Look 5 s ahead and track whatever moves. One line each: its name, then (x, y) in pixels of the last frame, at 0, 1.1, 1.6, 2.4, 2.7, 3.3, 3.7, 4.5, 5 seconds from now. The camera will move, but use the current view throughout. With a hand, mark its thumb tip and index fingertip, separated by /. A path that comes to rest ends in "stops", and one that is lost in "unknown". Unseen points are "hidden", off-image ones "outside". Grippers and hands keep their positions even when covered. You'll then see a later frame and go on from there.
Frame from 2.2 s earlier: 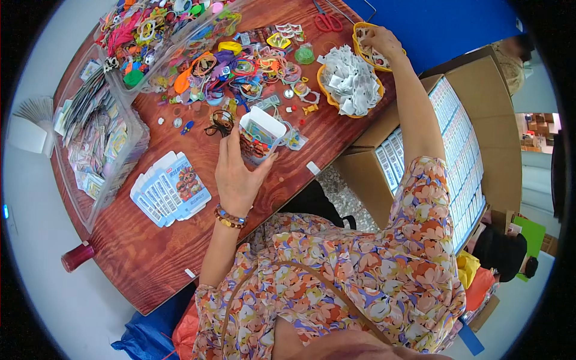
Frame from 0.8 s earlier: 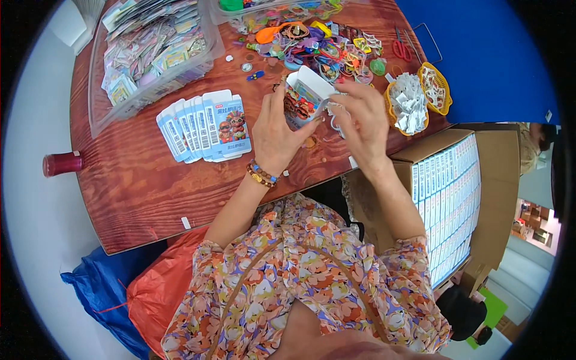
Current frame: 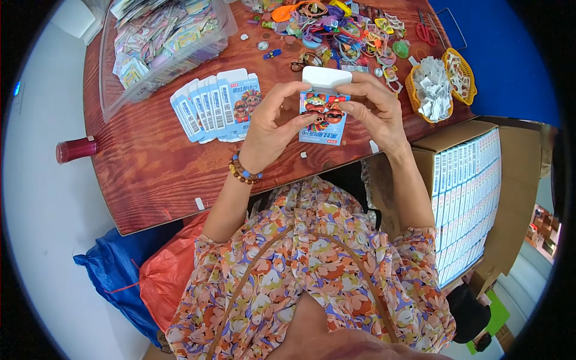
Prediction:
small blue cartoon-printed box: (324, 115) (321, 140) (324, 148) (348, 150) (374, 153) (490, 237) (481, 233) hidden hidden
left hand: (312, 118)/(306, 86) (314, 140)/(307, 109) (317, 145)/(314, 110) (336, 148)/(342, 126) (355, 153)/(365, 125) (341, 156)/(347, 112) (338, 158)/(347, 121) (258, 112)/(230, 88) (242, 120)/(215, 98)
right hand: (344, 107)/(338, 92) (342, 120)/(330, 112) (349, 135)/(338, 121) (364, 152)/(363, 124) (390, 164)/(389, 149) (488, 242)/(491, 242) (481, 238)/(483, 233) (496, 233)/(498, 228) (384, 107)/(373, 93)

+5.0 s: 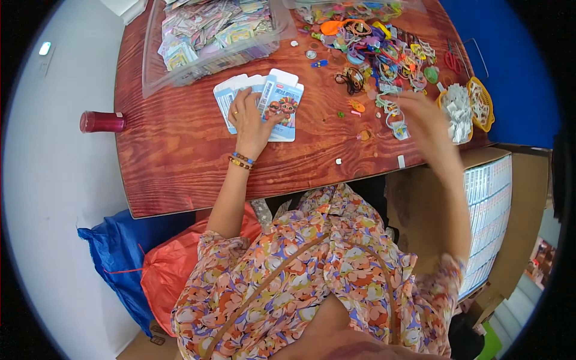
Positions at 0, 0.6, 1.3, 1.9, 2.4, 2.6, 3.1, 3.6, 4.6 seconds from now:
small blue cartoon-printed box: (282, 106) (289, 99) (323, 111) (336, 130) (343, 136) (342, 138) (342, 137) (345, 138) (267, 107)
left hand: (281, 117)/(259, 92) (292, 120)/(265, 84) (325, 116)/(305, 94) (332, 130)/(327, 95) (338, 136)/(332, 103) (338, 138)/(330, 104) (337, 140)/(327, 99) (341, 140)/(337, 106) (299, 123)/(263, 94)
right hand: (414, 118)/(405, 105) (296, 76)/(298, 79) (336, 105)/(340, 86) (351, 112)/(349, 102) (363, 98)/(354, 95) (357, 107)/(348, 101) (360, 119)/(351, 108) (360, 126)/(355, 106) (293, 90)/(287, 95)

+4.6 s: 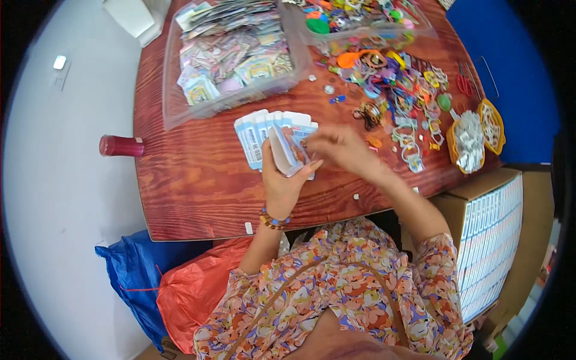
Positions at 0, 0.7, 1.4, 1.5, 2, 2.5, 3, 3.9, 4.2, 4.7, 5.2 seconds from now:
small blue cartoon-printed box: (288, 150) (264, 164) (306, 134) (301, 144) (268, 153) (294, 128) (332, 120) (338, 134) (350, 123) (354, 125) (373, 143)
picture card in clear wrapper: hidden hidden hidden hidden (262, 68) (296, 86) (330, 118) (337, 132) (348, 121) (360, 131) (372, 141)
pink loop trinket: hidden hidden hidden hidden hidden hidden hidden (377, 51) (380, 84) hidden hidden
left hand: (319, 166)/(284, 136) (291, 183)/(261, 148) (324, 155)/(289, 126) (321, 161)/(284, 134) (293, 165)/(255, 143) (312, 146)/(276, 125) (340, 142)/(311, 107) (347, 158)/(321, 123) (353, 149)/(332, 115) (359, 148)/(341, 115) (378, 167)/(362, 128)
right hand: (313, 133)/(307, 137) (266, 71)/(262, 55) (288, 49)/(286, 43) (271, 60)/(267, 51) (270, 62)/(265, 51) (322, 76)/(321, 73) (361, 111)/(360, 99) (383, 53)/(382, 51) (395, 73)/(388, 75) (415, 111)/(410, 104) (480, 119)/(479, 121)

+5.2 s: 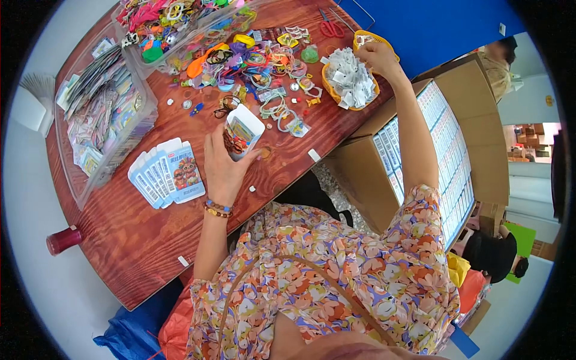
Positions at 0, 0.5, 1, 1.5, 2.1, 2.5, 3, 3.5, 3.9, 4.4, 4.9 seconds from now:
small blue cartoon-printed box: (242, 132) (249, 132) (262, 128) (263, 128) (275, 125) (303, 102) (286, 105) (283, 101) (263, 113) (252, 120) (264, 114)
picture card in clear wrapper: (241, 131) (247, 131) (262, 126) (264, 127) (275, 122) hidden hidden hidden hidden hidden hidden
small white sachet: hidden (365, 56) (362, 70) (364, 70) (364, 66) (335, 78) (291, 96) hidden hidden hidden hidden
left hand: (259, 151)/(225, 125) (265, 153)/(232, 124) (275, 150)/(245, 116) (278, 150)/(249, 114) (284, 147)/(257, 110) (303, 128)/(279, 92) (295, 125)/(264, 92) (288, 125)/(258, 96) (279, 132)/(247, 104) (269, 139)/(236, 110) (275, 136)/(242, 109)
right hand: (358, 52)/(360, 54) (374, 53)/(374, 59) (371, 68)/(368, 70) (370, 69)/(368, 66) (367, 60)/(368, 63) (341, 70)/(342, 68) (298, 83)/(300, 84) (299, 75)/(298, 71) (386, 44)/(386, 45) (378, 49)/(379, 49) (341, 61)/(335, 52)

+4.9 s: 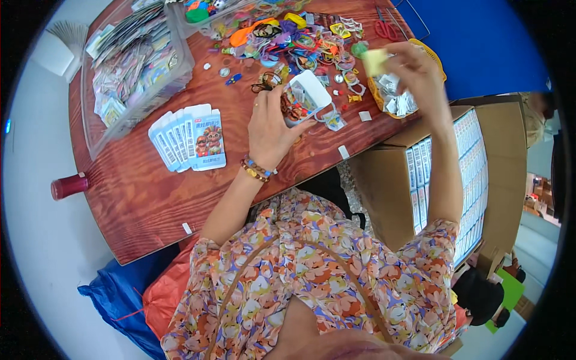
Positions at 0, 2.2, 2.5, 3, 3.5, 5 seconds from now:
small blue cartoon-printed box: (304, 98) (285, 146) (287, 149) (287, 155) (289, 154) (488, 212)
left hand: (310, 123)/(283, 88) (277, 146)/(269, 122) (280, 150)/(264, 121) (282, 156)/(265, 121) (284, 153)/(275, 118) (322, 147)/(325, 114)
right hand: (393, 65)/(388, 54) (300, 120)/(291, 111) (304, 126)/(293, 118) (305, 132)/(294, 124) (307, 146)/(293, 125) (486, 217)/(489, 220)

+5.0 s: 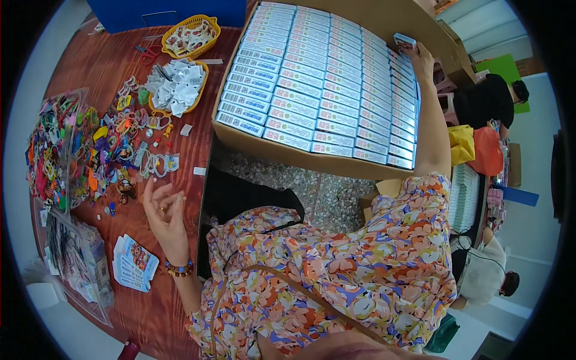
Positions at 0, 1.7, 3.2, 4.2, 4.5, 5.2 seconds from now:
small blue cartoon-printed box: (141, 259) (143, 245) (139, 242) (151, 247) (156, 245) (157, 243)
left hand: (176, 198)/(153, 178) (151, 247)/(133, 261) (141, 242)/(129, 241) (154, 244)/(131, 240) (158, 243)/(132, 240) (158, 239)/(138, 231)
right hand: (408, 50)/(414, 49) (175, 29)/(164, 10) (134, 225)/(121, 219) (129, 226)/(129, 227) (139, 222)/(137, 222) (149, 223)/(135, 226)

